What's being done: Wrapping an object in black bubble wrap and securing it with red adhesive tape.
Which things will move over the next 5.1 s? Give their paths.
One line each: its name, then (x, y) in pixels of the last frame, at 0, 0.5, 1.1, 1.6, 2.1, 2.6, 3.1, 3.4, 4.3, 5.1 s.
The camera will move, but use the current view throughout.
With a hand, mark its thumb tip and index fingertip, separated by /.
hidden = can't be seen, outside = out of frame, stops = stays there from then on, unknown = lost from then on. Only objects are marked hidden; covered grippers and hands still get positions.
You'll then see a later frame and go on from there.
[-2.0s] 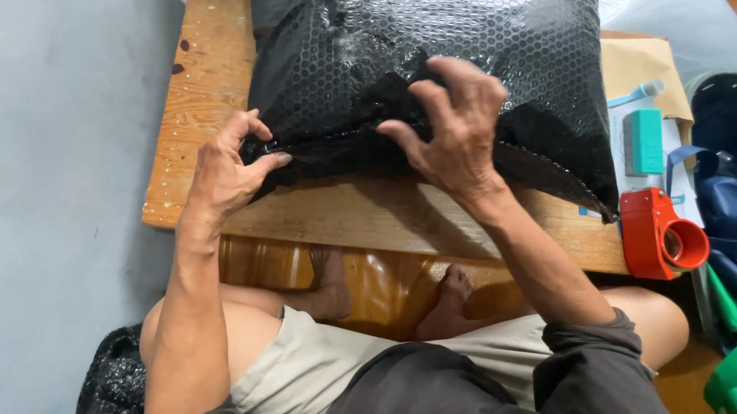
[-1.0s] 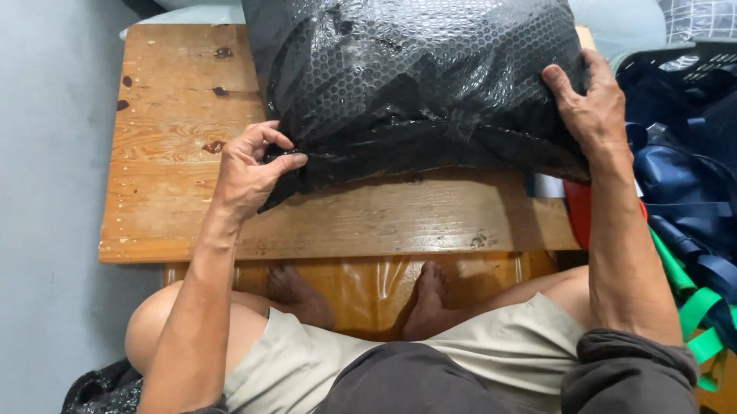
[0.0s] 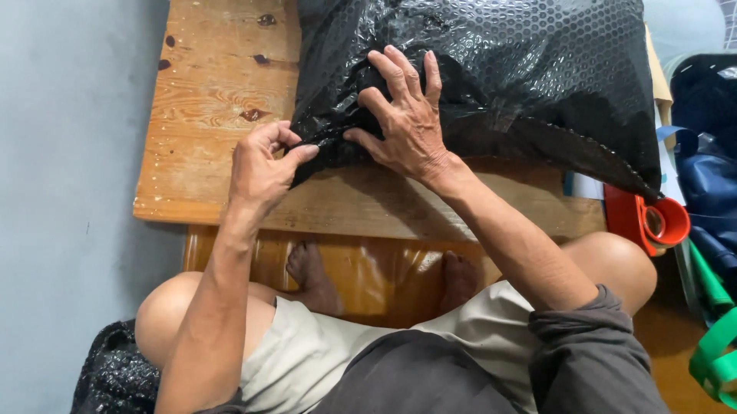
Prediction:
black bubble-wrapped package: (474, 80) (480, 89) (469, 92) (481, 90) (468, 93) (483, 101) stops
red tape dispenser: (643, 221) (643, 221) (643, 221) (678, 215) (631, 243) (435, 232) (429, 241) (421, 253) stops
left hand: (310, 154)/(298, 154) (306, 141)/(290, 141) (298, 143)/(281, 128) (298, 146)/(283, 136) (282, 129)/(273, 131) (312, 137)/(281, 132) (397, 194)/(380, 189) (408, 207)/(387, 190) (393, 194)/(378, 186) (406, 204)/(387, 189)
right hand: (348, 133)/(365, 104) (348, 120)/(368, 104) (656, 180)/(686, 189) (645, 218)/(669, 242) (615, 263)/(608, 243) (437, 241)/(431, 250) (429, 261)/(427, 262) (416, 273)/(416, 276) (405, 282)/(420, 274) (402, 279)/(416, 273)

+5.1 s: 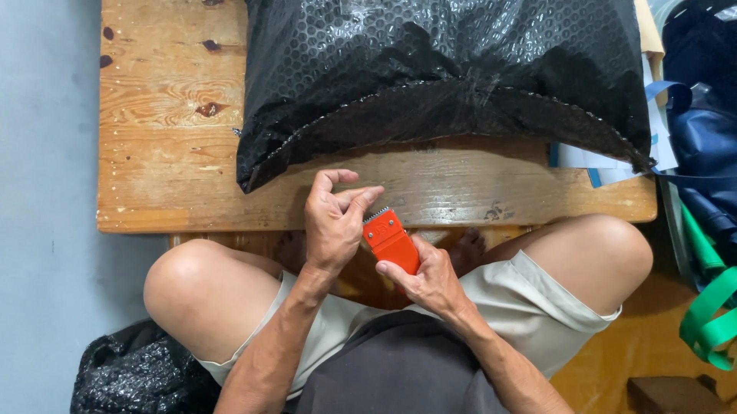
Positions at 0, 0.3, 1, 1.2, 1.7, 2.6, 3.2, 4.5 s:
black bubble-wrapped package: (443, 75) (443, 75) (443, 75) (443, 75) (443, 75) (443, 75) (439, 61) (433, 43)
red tape dispenser: (390, 243) (394, 243) (409, 247) (431, 209) (464, 192) (447, 190) stops
short piece of clear tape: hidden hidden hidden hidden (395, 193) (413, 212) (403, 209) (278, 115)
left hand: (374, 192)/(354, 177) (378, 194)/(360, 181) (415, 242)/(407, 216) (456, 276)/(464, 269) (303, 204)/(375, 157) (351, 264)/(404, 208) (292, 156)/(270, 148) (257, 130)/(243, 130)
right hand: (380, 269)/(395, 261) (379, 269)/(395, 261) (382, 266)/(397, 259) (422, 237)/(434, 231) (439, 217)/(471, 205) (416, 221)/(434, 206) (402, 219)/(436, 173) (298, 113)/(302, 61)

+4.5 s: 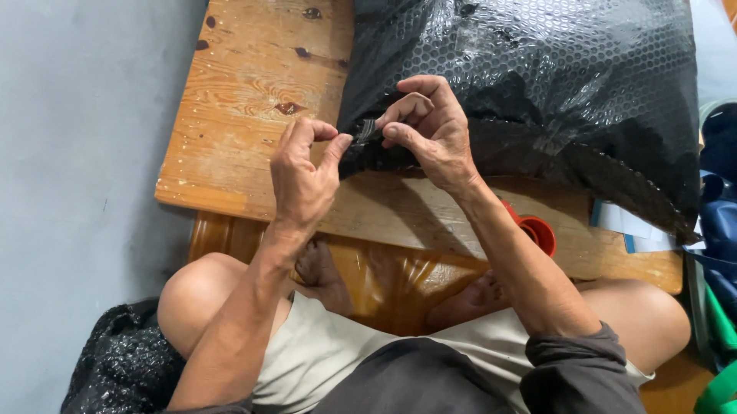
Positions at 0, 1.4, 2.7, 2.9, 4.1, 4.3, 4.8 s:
short piece of clear tape: (368, 129) (342, 126) (343, 125) (343, 125) (340, 132) (344, 133) (348, 128)
left hand: (346, 139)/(335, 136) (336, 141)/(321, 135) (342, 141)/(347, 140) (340, 138)/(345, 133) (345, 142)/(351, 121) (351, 147)/(345, 127) (344, 146)/(336, 116)
right hand: (387, 130)/(404, 86) (360, 119)/(376, 77) (343, 129)/(352, 90) (346, 131)/(356, 98) (349, 150)/(353, 117) (349, 152)/(361, 122) (370, 138)/(358, 116)

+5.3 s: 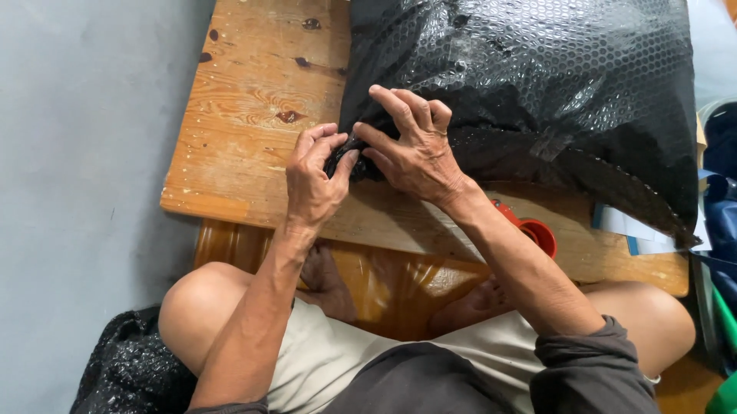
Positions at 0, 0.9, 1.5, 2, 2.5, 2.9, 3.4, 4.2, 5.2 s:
black bubble-wrapped package: (518, 92) (512, 90) (468, 92) (479, 108) (492, 120) (485, 125) (478, 119) (462, 120) (479, 125)
red tape dispenser: (530, 233) (530, 233) (530, 233) (530, 233) (530, 233) (530, 233) (530, 233) (530, 233) (523, 301)
short piece of clear tape: (349, 144) (371, 136) (371, 136) hidden hidden hidden hidden hidden hidden
left hand: (357, 151)/(348, 135) (342, 151)/(317, 119) (292, 149)/(270, 121) (290, 106)/(229, 87) (609, 226)/(625, 207) (633, 228)/(624, 231) (638, 201)/(634, 211) (614, 199)/(625, 207) (550, 235)/(507, 222)
right hand: (360, 144)/(354, 125) (665, 119)/(691, 97) (612, 130)/(629, 95) (618, 153)/(619, 120) (634, 239)/(658, 224) (589, 248)/(617, 246) (621, 227)/(617, 224) (594, 246)/(609, 240) (536, 310)/(524, 309)

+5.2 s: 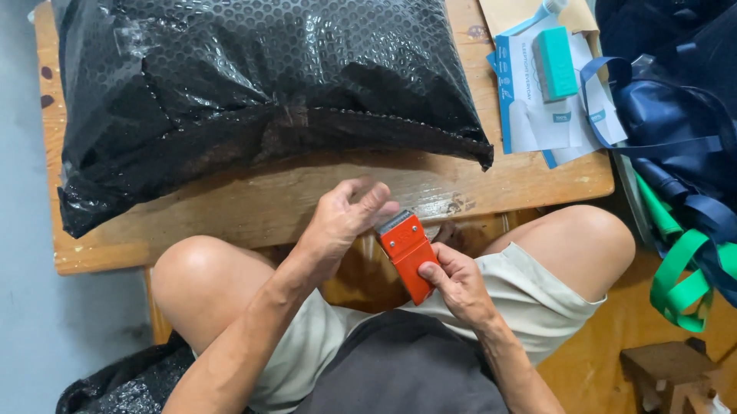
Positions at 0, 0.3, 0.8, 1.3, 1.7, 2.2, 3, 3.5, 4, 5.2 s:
red tape dispenser: (409, 255) (400, 257) (391, 255) (391, 259) (390, 261) (393, 258) (398, 243) (380, 208) (388, 208) (428, 214)
short piece of clear tape: hidden hidden hidden hidden hidden hidden hidden hidden (371, 174) (527, 218)
left hand: (381, 184)/(370, 179) (384, 206)/(361, 182) (372, 200)/(352, 175) (370, 198)/(351, 172) (369, 199)/(350, 169) (376, 203)/(356, 166) (416, 270)/(391, 193) (428, 276)/(439, 265) (311, 189)/(337, 136) (466, 187)/(442, 115)
right hand: (420, 262)/(414, 264) (409, 266)/(405, 270) (383, 286)/(394, 273) (382, 285)/(396, 278) (381, 288)/(394, 281) (385, 284)/(396, 275) (376, 260)/(391, 254) (382, 243)/(393, 239) (368, 233)/(385, 224) (542, 212)/(584, 200)

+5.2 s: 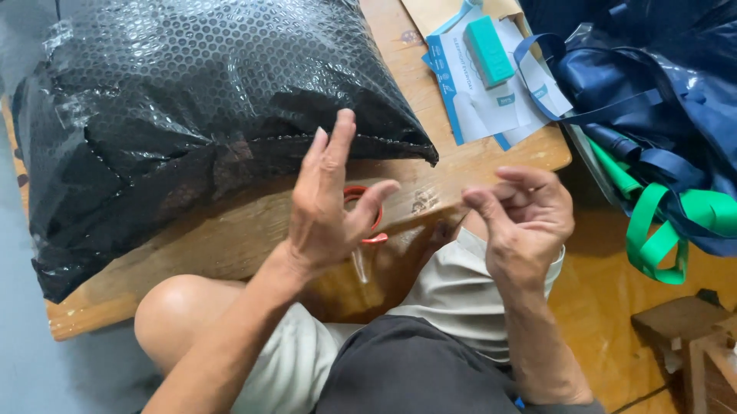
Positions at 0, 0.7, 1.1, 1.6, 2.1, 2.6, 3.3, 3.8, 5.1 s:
short piece of clear tape: (458, 201) (451, 150) (436, 148) (435, 152) (439, 150) (438, 150) (434, 149) (430, 143) (416, 133)
left hand: (396, 185)/(345, 124) (427, 159)/(417, 146) (428, 150)/(424, 137) (436, 152)/(425, 142) (433, 145)/(421, 140) (439, 137)/(428, 126) (414, 144)/(412, 145) (411, 142)/(414, 141) (409, 127)/(399, 121)
right hand: (471, 193)/(504, 174) (439, 157)/(540, 120) (429, 150)/(511, 124) (435, 151)/(496, 125) (430, 154)/(524, 128) (439, 149)/(517, 124) (440, 147)/(517, 118) (427, 149)/(511, 113) (402, 146)/(484, 112)

